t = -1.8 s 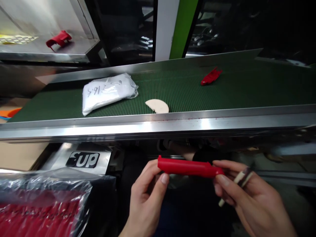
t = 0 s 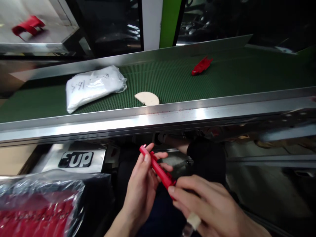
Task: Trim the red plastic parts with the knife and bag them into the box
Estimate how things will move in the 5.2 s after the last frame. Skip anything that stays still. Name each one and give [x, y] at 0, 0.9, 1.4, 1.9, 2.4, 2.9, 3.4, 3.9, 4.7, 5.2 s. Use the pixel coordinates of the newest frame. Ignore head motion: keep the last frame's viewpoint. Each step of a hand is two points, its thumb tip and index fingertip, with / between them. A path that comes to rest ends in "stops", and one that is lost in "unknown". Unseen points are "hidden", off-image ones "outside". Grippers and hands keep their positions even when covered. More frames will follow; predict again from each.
red plastic handle shell: [158, 169] [156, 204] [157, 203] [156, 200] [149, 186] [144, 174] [163, 192] [159, 194] [157, 192] [155, 195]
cream-handled trimming knife: [192, 224] hidden hidden [175, 172] [186, 199] [188, 182] [190, 164] [182, 154] [191, 160] [192, 160]
left hand: [148, 153]/[154, 146] [158, 177]/[162, 171] [160, 177]/[163, 172] [150, 169]/[159, 170] [144, 158]/[154, 160] [139, 150]/[146, 153] [174, 194]/[171, 169] [176, 181]/[167, 171] [170, 176]/[162, 168] [170, 178]/[164, 169]
right hand: [184, 204]/[170, 193] [186, 173]/[168, 162] [186, 175]/[168, 164] [186, 186]/[166, 174] [186, 203]/[163, 197] [194, 205]/[173, 202] [164, 167]/[166, 166] [166, 160]/[161, 163] [185, 168]/[172, 157] [186, 167]/[174, 159]

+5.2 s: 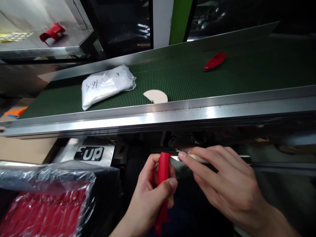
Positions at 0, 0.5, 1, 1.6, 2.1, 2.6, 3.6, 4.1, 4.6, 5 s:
red plastic handle shell: [163, 191] [161, 194] [159, 197] [161, 200] [162, 201] [161, 203] [157, 87] [166, 81] [171, 77] [171, 77]
red plastic handle shell: [215, 61] [215, 61] [215, 61] [215, 61] [215, 61] [215, 61] [215, 61] [215, 61] [221, 31] [176, 148]
cream-handled trimming knife: [202, 159] [202, 159] [200, 164] [202, 163] [203, 163] [216, 156] hidden hidden [233, 144] [219, 151]
left hand: [178, 175]/[172, 167] [175, 178]/[171, 170] [173, 182]/[173, 170] [168, 180]/[175, 175] [169, 180]/[178, 175] [162, 175]/[174, 178] [169, 90]/[169, 76] [202, 66]/[198, 54] [223, 37]/[214, 22] [192, 136]/[169, 107]
right hand: [195, 166]/[182, 157] [201, 169]/[185, 159] [199, 171]/[182, 162] [197, 170]/[183, 164] [198, 170]/[184, 166] [208, 163]/[194, 156] [216, 164]/[203, 155] unknown

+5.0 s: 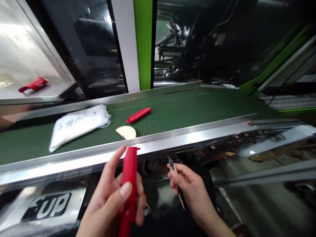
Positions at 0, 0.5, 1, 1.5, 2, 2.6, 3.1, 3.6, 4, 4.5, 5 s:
red plastic handle shell: [129, 190] outside outside outside outside outside [117, 226] [119, 224] [125, 225] outside outside
cream-handled trimming knife: [176, 182] [153, 195] [152, 203] [136, 211] [150, 227] outside outside outside [152, 231] [154, 195] [154, 189]
left hand: [132, 179]/[127, 152] [125, 216]/[134, 205] [123, 227]/[134, 213] [122, 226]/[132, 216] [117, 216]/[127, 211] [117, 206]/[125, 203] [113, 198]/[121, 193] [113, 197]/[120, 190] [130, 206]/[129, 188] [140, 213]/[137, 207] [141, 215]/[139, 209]
right hand: [172, 170]/[166, 167] [159, 208]/[140, 195] [153, 216]/[136, 208] [151, 221]/[134, 213] [151, 236]/[132, 229] outside outside outside outside [137, 203]/[137, 196] [149, 197]/[144, 181]

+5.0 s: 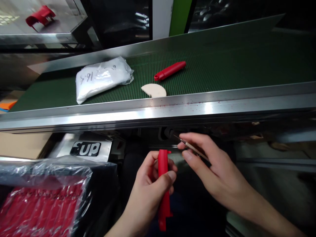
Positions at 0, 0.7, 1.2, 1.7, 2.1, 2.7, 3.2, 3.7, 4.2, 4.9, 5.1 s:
red plastic handle shell: [164, 188] [166, 190] [164, 196] [164, 199] [161, 205] [158, 211] [164, 209] [167, 204] [166, 204] [146, 167] [146, 168]
cream-handled trimming knife: [194, 149] [200, 158] [192, 156] [187, 166] [197, 155] [202, 160] [200, 155] [196, 171] [197, 176] [179, 204] [177, 207]
left hand: [177, 169]/[173, 163] [179, 171]/[174, 166] [177, 177]/[175, 170] [176, 178]/[175, 169] [163, 173]/[182, 179] [165, 175]/[188, 187] [165, 180]/[186, 184] [169, 181]/[182, 174] [169, 181]/[180, 172] [136, 139]/[152, 133] [136, 139]/[151, 134]
right hand: [186, 156]/[181, 139] [193, 167]/[181, 157] [198, 166]/[185, 156] [196, 172]/[182, 163] [204, 163]/[193, 155] [195, 173]/[182, 168] [208, 165]/[195, 158] [204, 174]/[188, 164] [208, 177]/[191, 171] [179, 210]/[157, 202] [178, 215]/[155, 205]

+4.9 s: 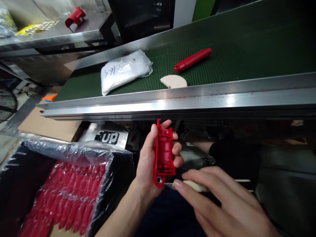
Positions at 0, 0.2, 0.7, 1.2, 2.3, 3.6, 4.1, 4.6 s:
red plastic handle shell: [164, 153] [165, 154] [164, 152] [148, 155] [140, 136] hidden hidden [124, 158]
cream-handled trimming knife: [202, 187] [202, 188] [204, 182] [263, 97] [239, 76] stops
small clear plastic bag: hidden hidden hidden hidden hidden hidden [135, 60] [138, 141]
left hand: [155, 127]/[171, 122] [155, 126]/[171, 122] [155, 127]/[170, 124] [143, 130]/[153, 127] [121, 136]/[126, 135] unknown
right hand: [198, 196]/[176, 185] [197, 200]/[174, 187] [195, 198]/[173, 185] [251, 91]/[237, 73] [159, 141]/[157, 133] [134, 69]/[138, 68] [126, 51]/[131, 53] [136, 147]/[132, 152]

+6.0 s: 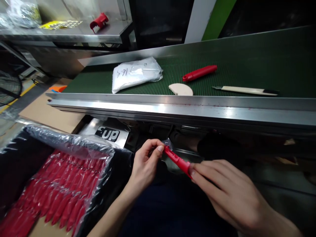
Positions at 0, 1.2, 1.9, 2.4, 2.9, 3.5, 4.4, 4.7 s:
red plastic handle shell: [200, 73] [200, 73] [200, 73] [200, 73] [200, 73] [200, 73] [197, 75] [189, 58]
red plastic handle shell: [179, 161] [131, 199] outside hidden hidden hidden hidden hidden
small clear plastic bag: [177, 158] [134, 191] outside hidden hidden hidden hidden hidden
left hand: [163, 146]/[165, 149] [131, 210]/[130, 184] outside unknown

